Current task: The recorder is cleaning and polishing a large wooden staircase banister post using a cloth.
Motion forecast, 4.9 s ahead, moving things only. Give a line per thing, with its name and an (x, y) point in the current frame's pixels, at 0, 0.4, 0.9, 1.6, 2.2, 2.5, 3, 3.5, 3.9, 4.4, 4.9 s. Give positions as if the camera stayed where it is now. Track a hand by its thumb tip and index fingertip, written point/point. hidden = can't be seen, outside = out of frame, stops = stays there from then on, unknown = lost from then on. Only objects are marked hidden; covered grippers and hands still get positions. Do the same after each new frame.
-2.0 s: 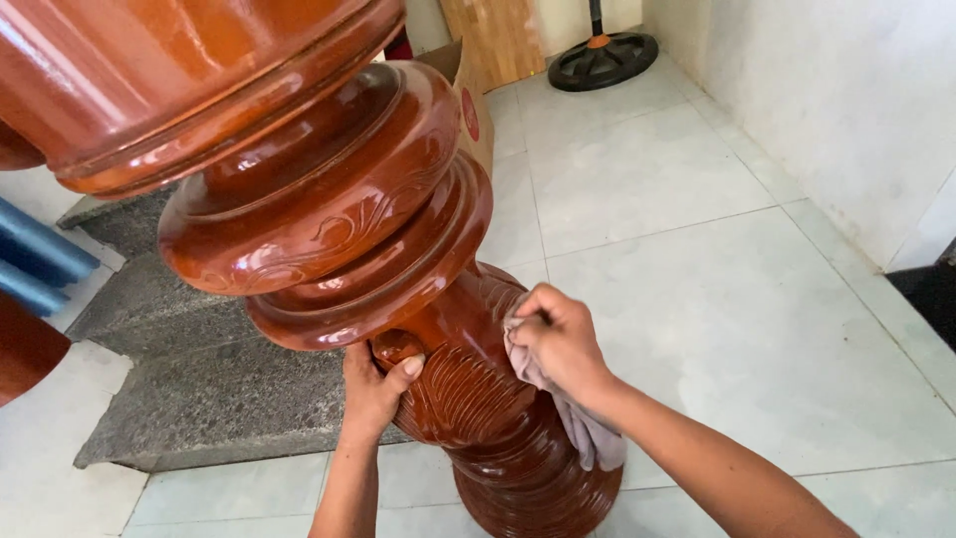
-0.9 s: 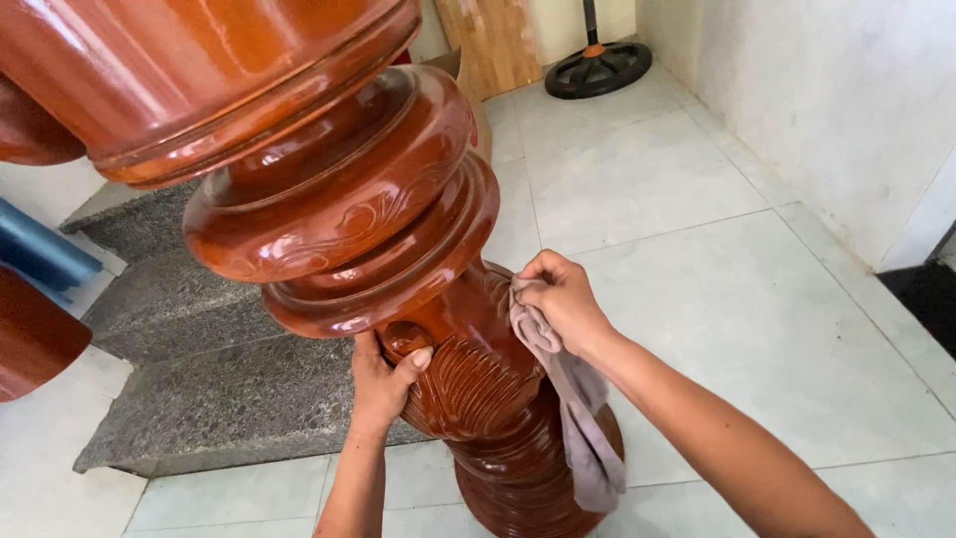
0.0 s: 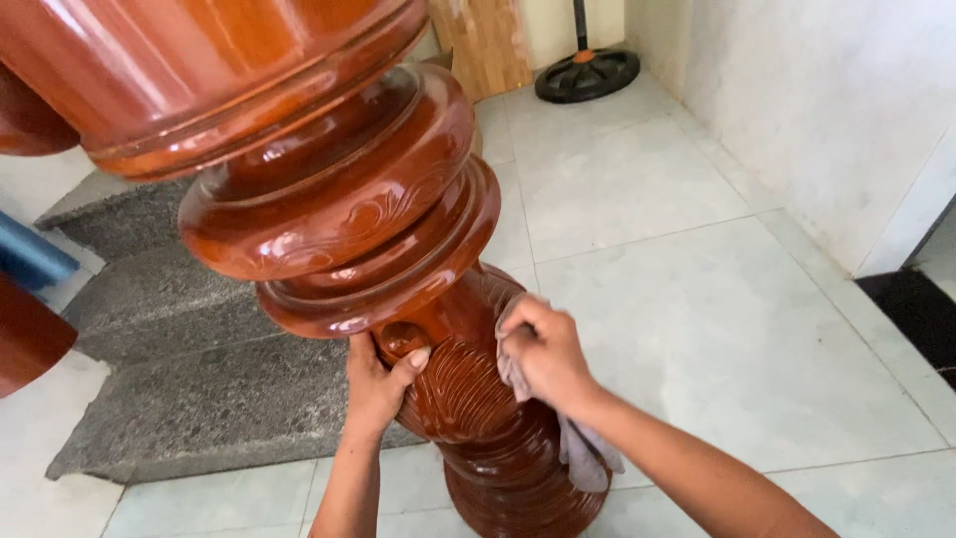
grey-mauve cleaning cloth: (568, 421) (575, 395) (563, 387) (560, 381) (563, 404) (562, 370) (560, 380) (552, 393) (563, 377) (568, 398) (576, 404)
right hand: (507, 334)/(505, 334) (533, 286)/(531, 282) (509, 298)/(506, 286) (508, 283)/(510, 273) (498, 315)/(497, 313) (516, 277)/(514, 266) (505, 275)/(505, 265) (495, 307)/(492, 304) (516, 293)/(499, 269) (492, 286)/(477, 272) (489, 286)/(473, 267)

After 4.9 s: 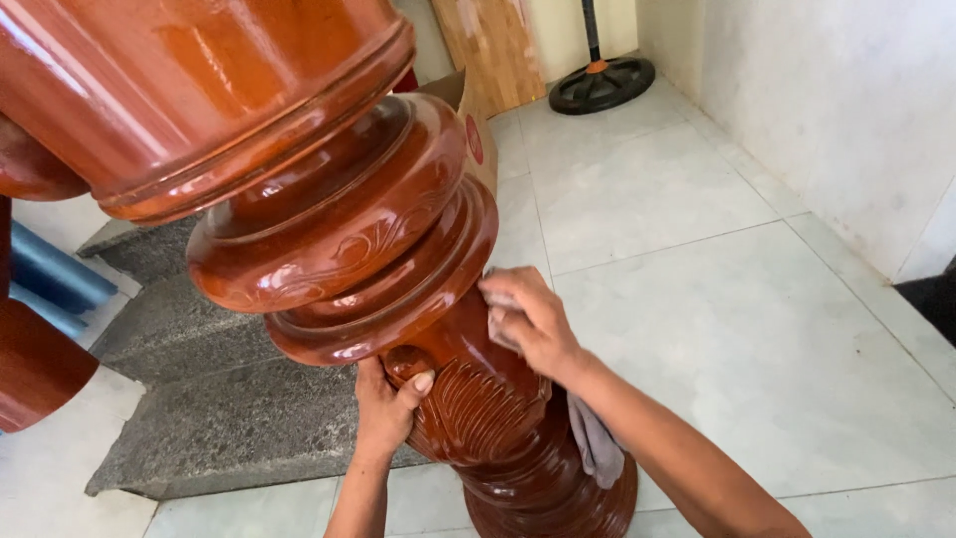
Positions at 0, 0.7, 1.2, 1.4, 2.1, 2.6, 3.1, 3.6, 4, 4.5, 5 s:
grey-mauve cleaning cloth: (589, 426) (590, 418) (545, 310) (557, 324) (598, 431) (601, 466) outside outside outside outside (592, 503)
left hand: (430, 373)/(396, 326) (424, 371)/(397, 326) (418, 368)/(385, 317) (418, 365)/(384, 315) (426, 363)/(387, 309) (418, 351)/(362, 287) (436, 343)/(356, 273) (464, 497)/(445, 401) outside outside (561, 537)/(558, 505)
right hand: (499, 306)/(483, 288) (523, 276)/(501, 264) (541, 327)/(538, 293) (547, 342)/(547, 304) (540, 344)/(546, 335) (550, 369)/(546, 356) (557, 488)/(546, 485) outside outside outside/(618, 508) (594, 372)/(591, 370)

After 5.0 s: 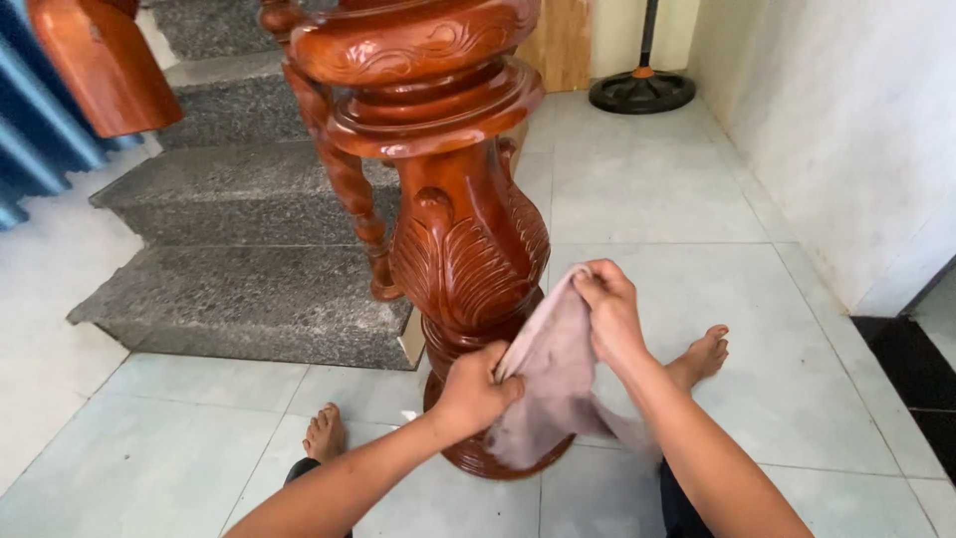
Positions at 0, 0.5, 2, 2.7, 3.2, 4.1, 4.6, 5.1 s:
grey-mauve cleaning cloth: (553, 374) (537, 353) (520, 375) (514, 383) (512, 375) (524, 377) (518, 371) (500, 401)
left hand: (522, 389)/(524, 370) (525, 378)/(537, 336) (511, 355)/(517, 318) (499, 356)/(500, 340) (493, 357)/(498, 335) (512, 362)/(510, 346) (502, 358)/(496, 350) (498, 381)/(491, 372)
right hand: (577, 275)/(576, 273) (541, 280)/(544, 278) (543, 264)/(545, 264) (538, 283)/(541, 284) (524, 285)/(527, 285) (543, 273)/(543, 268) (543, 286)/(546, 279) (502, 330)/(504, 331)

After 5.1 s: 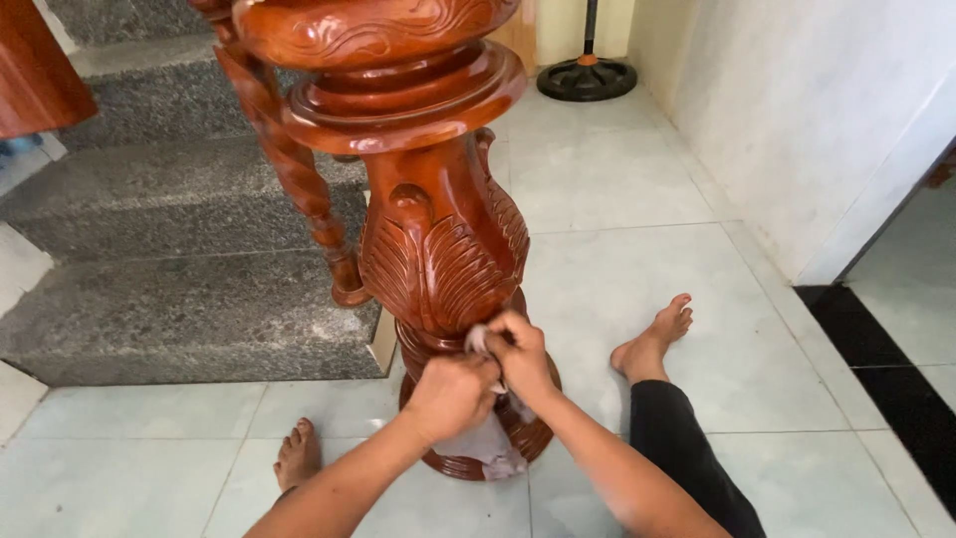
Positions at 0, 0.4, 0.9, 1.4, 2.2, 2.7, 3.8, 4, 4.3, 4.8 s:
grey-mauve cleaning cloth: (493, 411) (512, 385) (497, 373) (470, 365) (466, 383) (480, 375) (554, 330) (552, 324) (548, 314) (522, 349)
left hand: (490, 391)/(483, 382) (495, 369)/(499, 336) (460, 374)/(463, 350) (412, 305)/(414, 300) (432, 313)/(413, 284) (524, 377)/(492, 332) (434, 386)/(425, 322) (439, 388)/(434, 323) (430, 385)/(427, 329) (420, 385)/(429, 320)
right hand: (487, 336)/(490, 336) (535, 275)/(538, 274) (520, 310)/(521, 310) (517, 290)/(528, 290) (521, 364)/(529, 312) (540, 377)/(551, 352) (503, 269)/(495, 262) (484, 251)/(478, 251) (512, 272)/(505, 281) (540, 312)/(540, 281)

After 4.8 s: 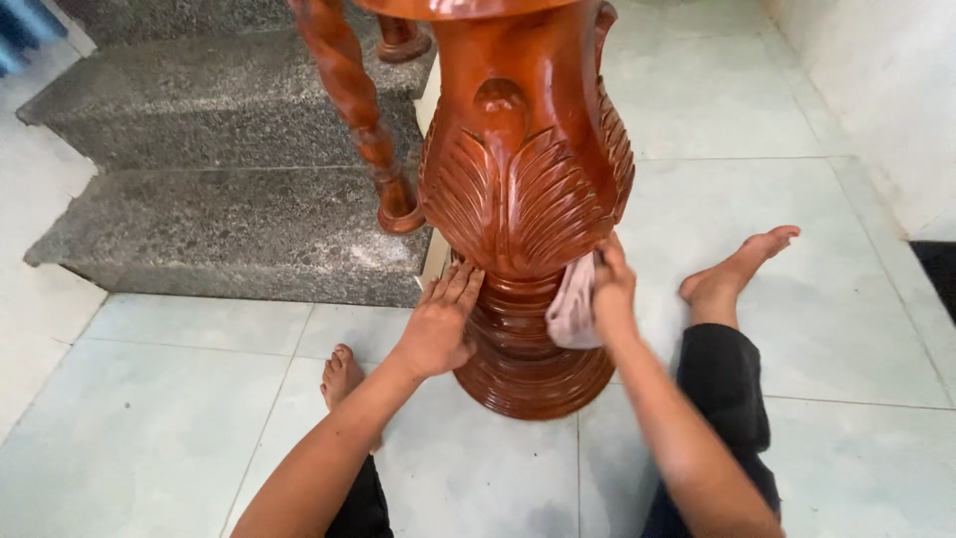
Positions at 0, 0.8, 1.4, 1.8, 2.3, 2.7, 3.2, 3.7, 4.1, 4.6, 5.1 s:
grey-mauve cleaning cloth: (575, 303) (598, 299) (600, 301) (602, 302) (604, 303) (534, 348) (493, 353) (451, 339) (485, 353) (511, 346) (456, 326)
left hand: (466, 336)/(478, 268) (465, 334)/(472, 270) (473, 334)/(480, 284) (471, 330)/(482, 267) (461, 322)/(451, 252) (486, 335)/(474, 304) (485, 353)/(457, 301) (436, 328)/(436, 309) (488, 312)/(473, 288) (500, 309)/(478, 286) (452, 243)/(441, 226)
right hand: (600, 265)/(603, 229) (597, 230)/(593, 220) (555, 182)/(554, 174) (573, 179)/(570, 175) (620, 250)/(621, 248) (564, 315)/(578, 311) (502, 349)/(496, 339) (576, 367)/(570, 359) (607, 311)/(598, 304) (598, 287)/(600, 280) (592, 289)/(598, 284)

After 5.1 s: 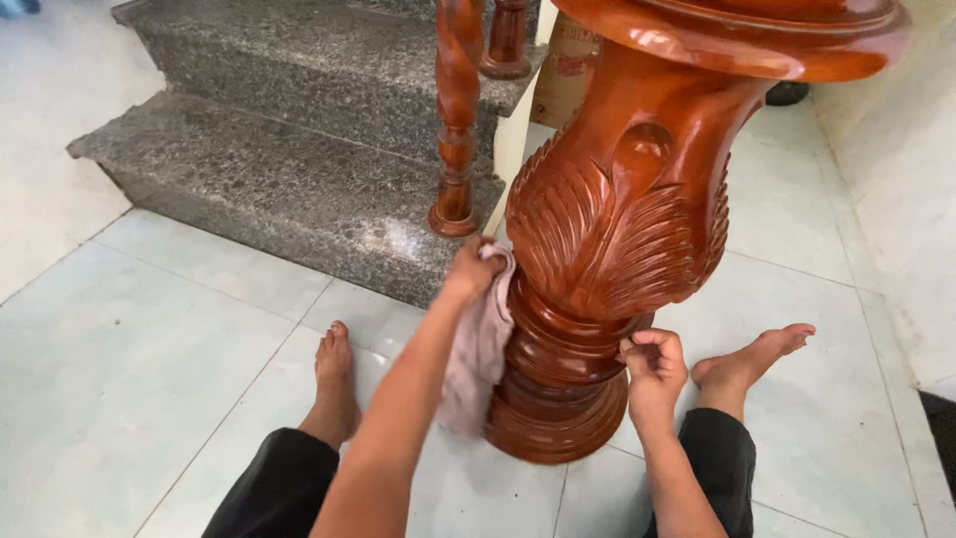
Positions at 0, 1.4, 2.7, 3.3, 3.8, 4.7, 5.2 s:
grey-mauve cleaning cloth: (478, 341) (499, 339) (478, 329) (504, 370) (608, 438) (576, 393) (598, 371)
left hand: (499, 259)/(492, 241) (504, 295)/(506, 272) (522, 241)/(529, 247) (519, 336)/(515, 316) (609, 432)/(649, 403) (544, 410)/(580, 402) (540, 404)/(581, 383)
right hand: (627, 343)/(636, 340) (630, 438)/(628, 427) (573, 497)/(567, 495) (556, 495)/(557, 494) (614, 419)/(625, 377) (609, 335)/(619, 330) (612, 275)/(618, 266)

